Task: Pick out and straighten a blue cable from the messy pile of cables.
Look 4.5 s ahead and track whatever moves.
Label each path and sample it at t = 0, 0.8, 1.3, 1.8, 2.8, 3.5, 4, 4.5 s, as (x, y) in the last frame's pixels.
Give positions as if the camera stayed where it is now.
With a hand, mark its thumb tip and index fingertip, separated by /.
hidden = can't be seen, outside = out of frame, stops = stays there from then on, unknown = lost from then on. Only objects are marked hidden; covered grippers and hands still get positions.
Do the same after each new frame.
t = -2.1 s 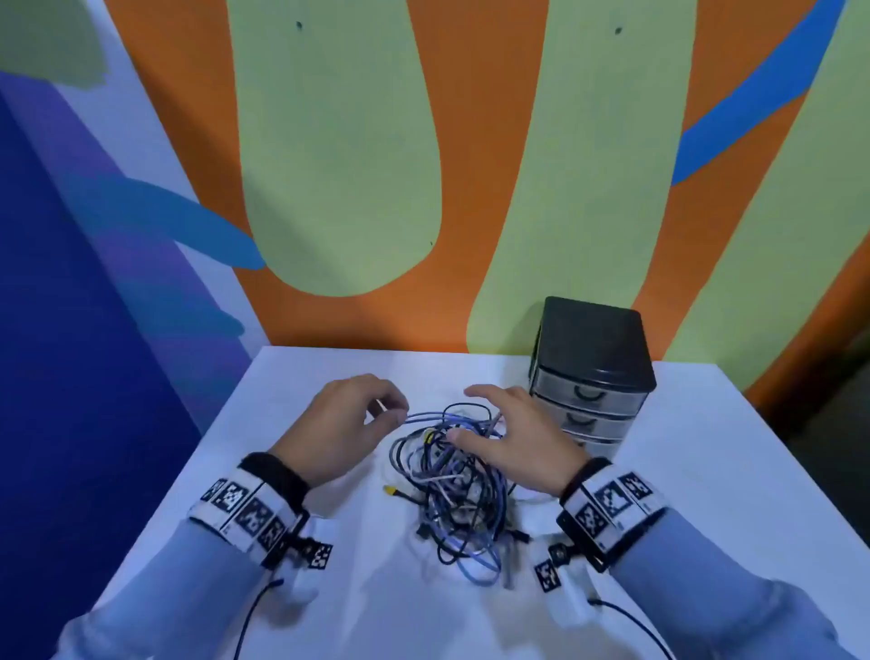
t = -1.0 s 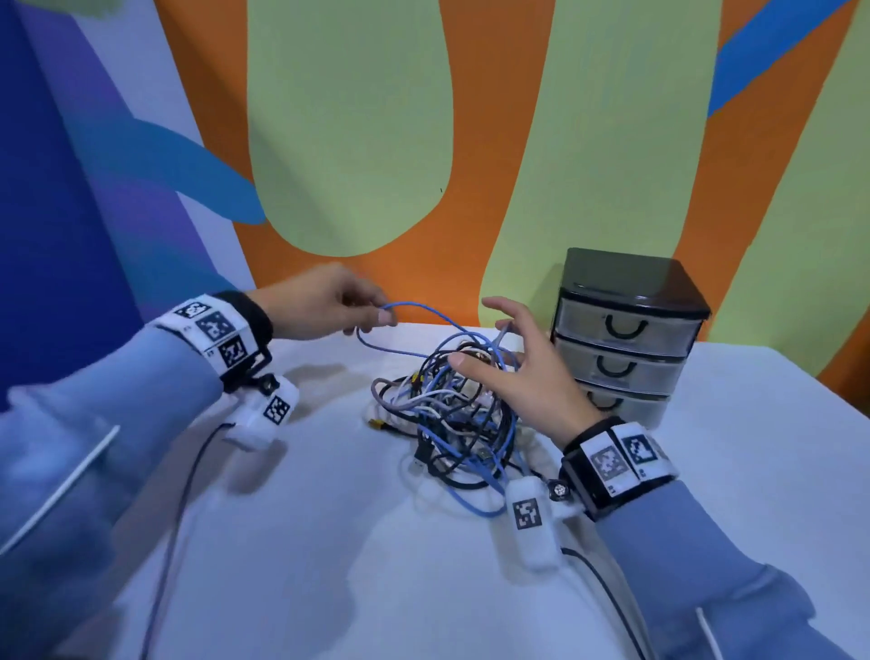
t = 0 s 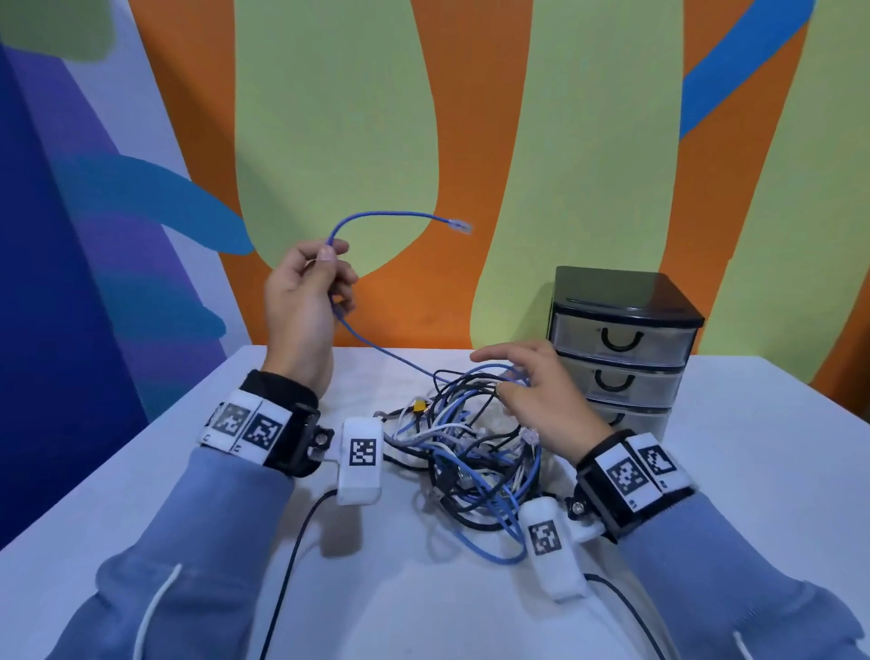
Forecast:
tangled bundle of cables: (469, 449) (467, 461) (471, 430) (451, 392) (448, 415) (464, 423) (457, 426) (457, 426)
blue ethernet cable: (367, 340) (415, 345) (444, 394) (440, 366) (438, 294) (390, 279) (388, 236) (441, 248)
left hand: (326, 254)/(343, 258) (368, 304)/(367, 326) (383, 383)/(399, 386) (388, 315)/(395, 332) (367, 304)/(403, 263) (286, 249)/(312, 258) (260, 250)/(272, 234) (431, 256)/(427, 251)
right hand: (503, 386)/(469, 357) (512, 358)/(482, 360) (532, 315)/(505, 298) (514, 334)/(487, 309) (486, 323)/(478, 298) (489, 330)/(481, 315) (501, 308)/(482, 320) (475, 349)/(459, 279)

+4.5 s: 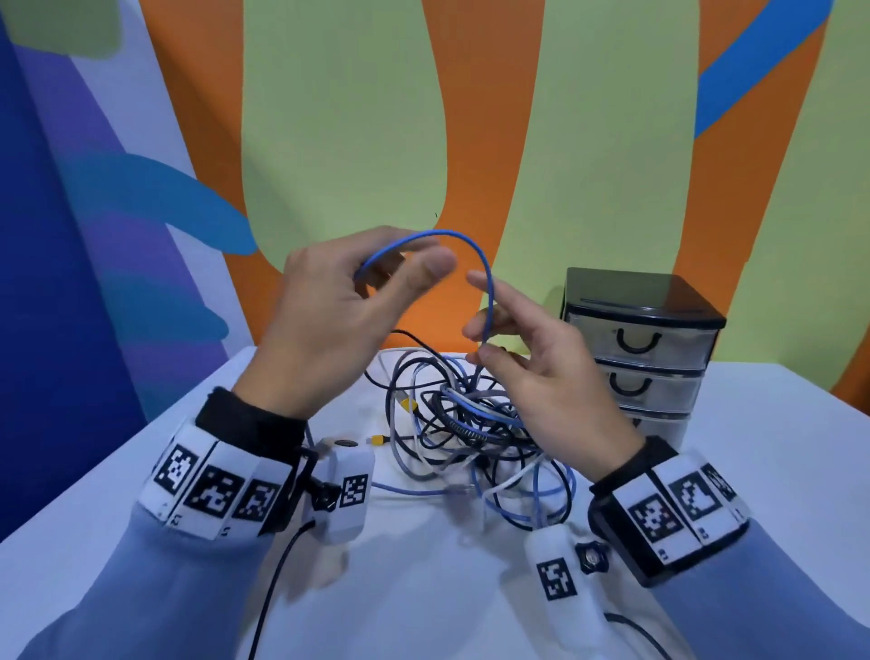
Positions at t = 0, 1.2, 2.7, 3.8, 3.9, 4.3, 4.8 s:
tangled bundle of cables: (465, 429) (449, 416) (469, 390) (469, 424) (465, 428) (456, 421) (458, 414)
blue ethernet cable: (455, 235) (431, 322) (424, 416) (479, 404) (481, 391) (493, 275) (412, 272)
left hand: (443, 246)/(438, 243) (426, 285)/(415, 300) (422, 370)/(411, 377) (516, 341)/(521, 319) (511, 338)/(504, 331) (447, 320)/(445, 331) (403, 260)/(427, 268)
right hand: (487, 348)/(471, 275) (436, 423)/(450, 372) (494, 374)/(499, 352) (498, 350)/(480, 337) (505, 335)/(493, 321) (552, 282)/(522, 270) (480, 341)/(483, 337)

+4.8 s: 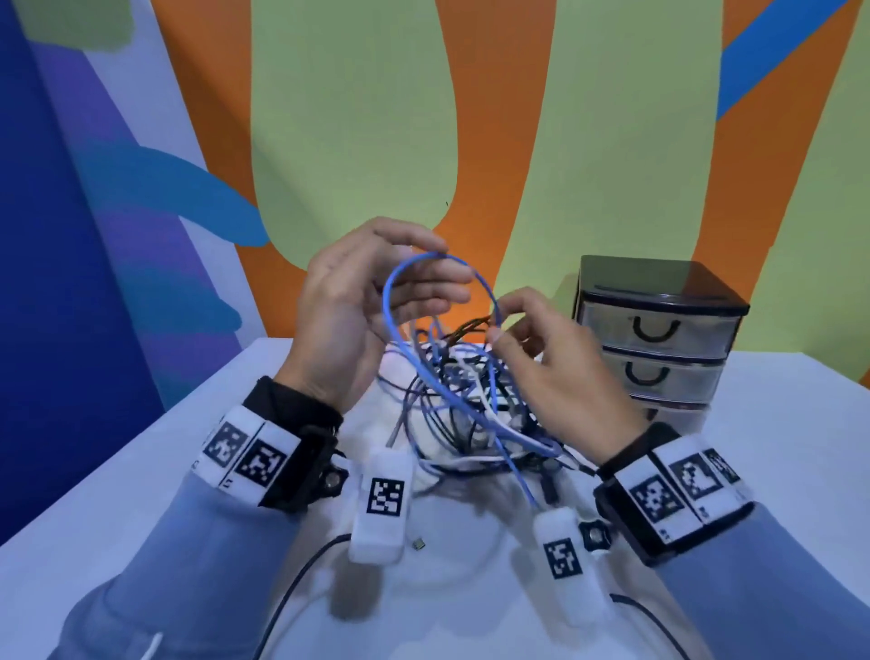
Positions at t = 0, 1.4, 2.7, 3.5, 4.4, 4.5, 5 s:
tangled bundle of cables: (469, 401) (513, 424) (485, 421) (469, 408) (456, 380) (458, 379) (471, 383)
blue ethernet cable: (421, 259) (488, 383) (456, 394) (428, 375) (431, 323) (430, 322) (407, 296)
left hand: (412, 246)/(436, 253) (504, 310)/(510, 282) (496, 346)/(440, 367) (395, 365)/(411, 384) (418, 312)/(405, 332) (416, 310)/(401, 330) (387, 276)/(379, 290)
right hand: (491, 329)/(494, 325) (501, 312)/(483, 293) (464, 369)/(498, 303) (521, 332)/(513, 323) (516, 377)/(502, 345) (514, 372)/(504, 348) (527, 350)/(533, 331)

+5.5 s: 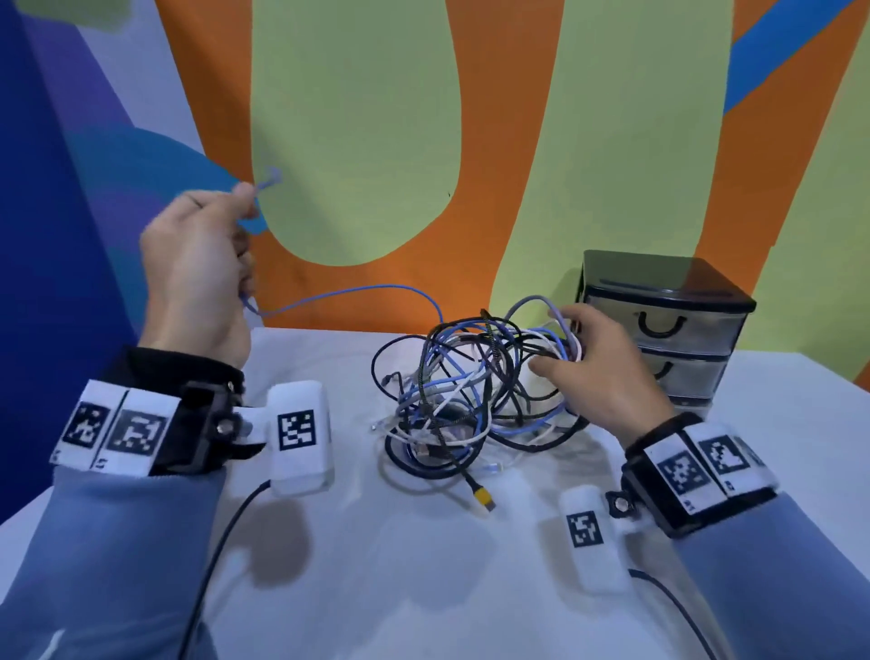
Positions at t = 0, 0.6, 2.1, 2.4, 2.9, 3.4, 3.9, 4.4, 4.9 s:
tangled bundle of cables: (469, 392) (477, 396) (500, 419) (513, 421) (520, 424) (522, 425) (473, 358) (465, 381) (456, 403)
blue ethernet cable: (347, 290) (353, 322) (345, 224) (297, 248) (363, 392) (441, 410) (416, 255) (395, 269) (449, 295)
left hand: (249, 190)/(242, 214) (292, 345)/(283, 357) (246, 165)/(271, 192) (132, 165)/(168, 189) (293, 328)/(329, 304) (455, 420)/(425, 438) (377, 220)/(392, 256) (356, 216)/(378, 238) (436, 261)/(441, 281)
right hand: (532, 360)/(540, 321) (512, 289)/(502, 231) (450, 424)/(447, 378) (457, 404)/(463, 387) (457, 407)/(459, 406) (453, 416)/(457, 394) (457, 406)/(467, 293) (486, 401)/(484, 328) (428, 380)/(414, 328)

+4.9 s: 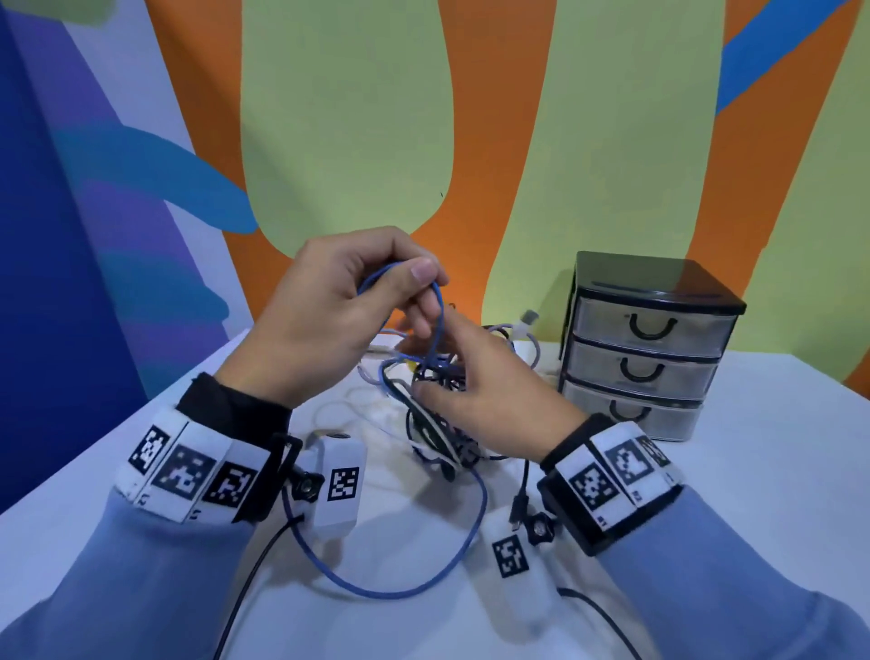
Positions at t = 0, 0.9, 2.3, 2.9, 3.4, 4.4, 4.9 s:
tangled bundle of cables: (446, 406) (478, 407) (470, 430) (461, 448) (460, 419) (452, 394) (441, 380)
blue ethernet cable: (438, 297) (375, 325) (396, 320) (413, 415) (427, 286) (412, 327) (386, 277)
left hand: (424, 263)/(430, 283) (315, 280)/(389, 253) (395, 278)/(389, 300) (404, 360)/(399, 379) (405, 243)/(404, 271) (411, 314)/(403, 327) (367, 256)/(369, 252)
right hand: (418, 382)/(404, 330) (479, 350)/(515, 359) (462, 400)/(444, 350) (467, 384)/(458, 380) (467, 388)/(472, 361) (482, 334)/(465, 321) (472, 391)/(470, 292)

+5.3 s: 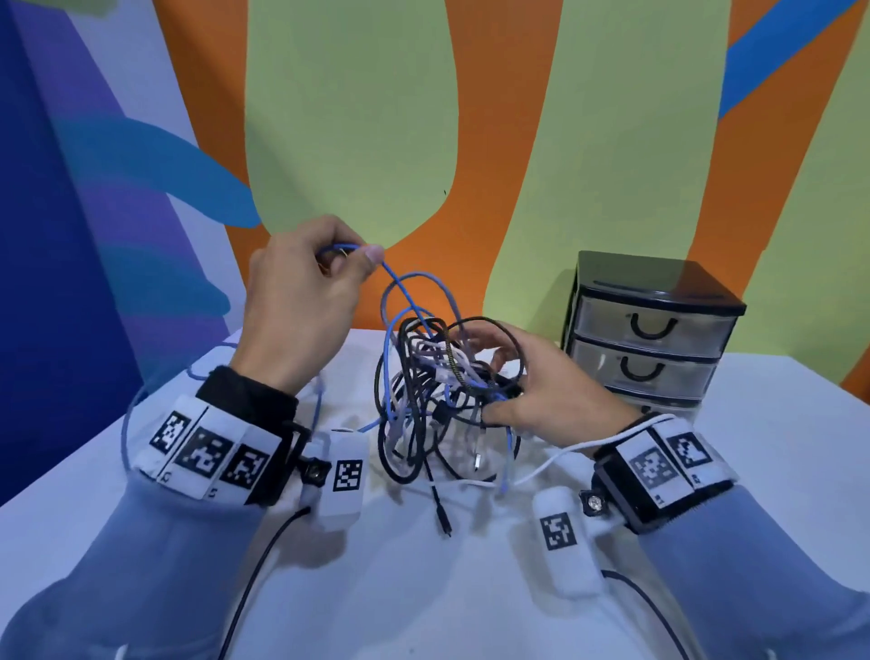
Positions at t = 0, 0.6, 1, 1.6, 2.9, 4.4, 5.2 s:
tangled bundle of cables: (442, 388) (448, 370) (452, 388) (460, 398) (444, 368) (424, 340) (458, 373)
blue ethernet cable: (394, 276) (426, 273) (408, 299) (409, 458) (384, 456) (369, 415) (376, 309)
left hand: (379, 243)/(364, 268) (400, 261)/(390, 279) (458, 301)/(436, 308) (455, 373)/(448, 380) (400, 348)/(421, 311) (372, 283)/(361, 292) (343, 286)/(358, 281)
right hand: (478, 410)/(452, 333) (467, 388)/(460, 317) (465, 363)/(462, 329) (484, 365)/(471, 354) (488, 372)/(476, 301) (504, 319)/(478, 318) (520, 314)/(516, 300)

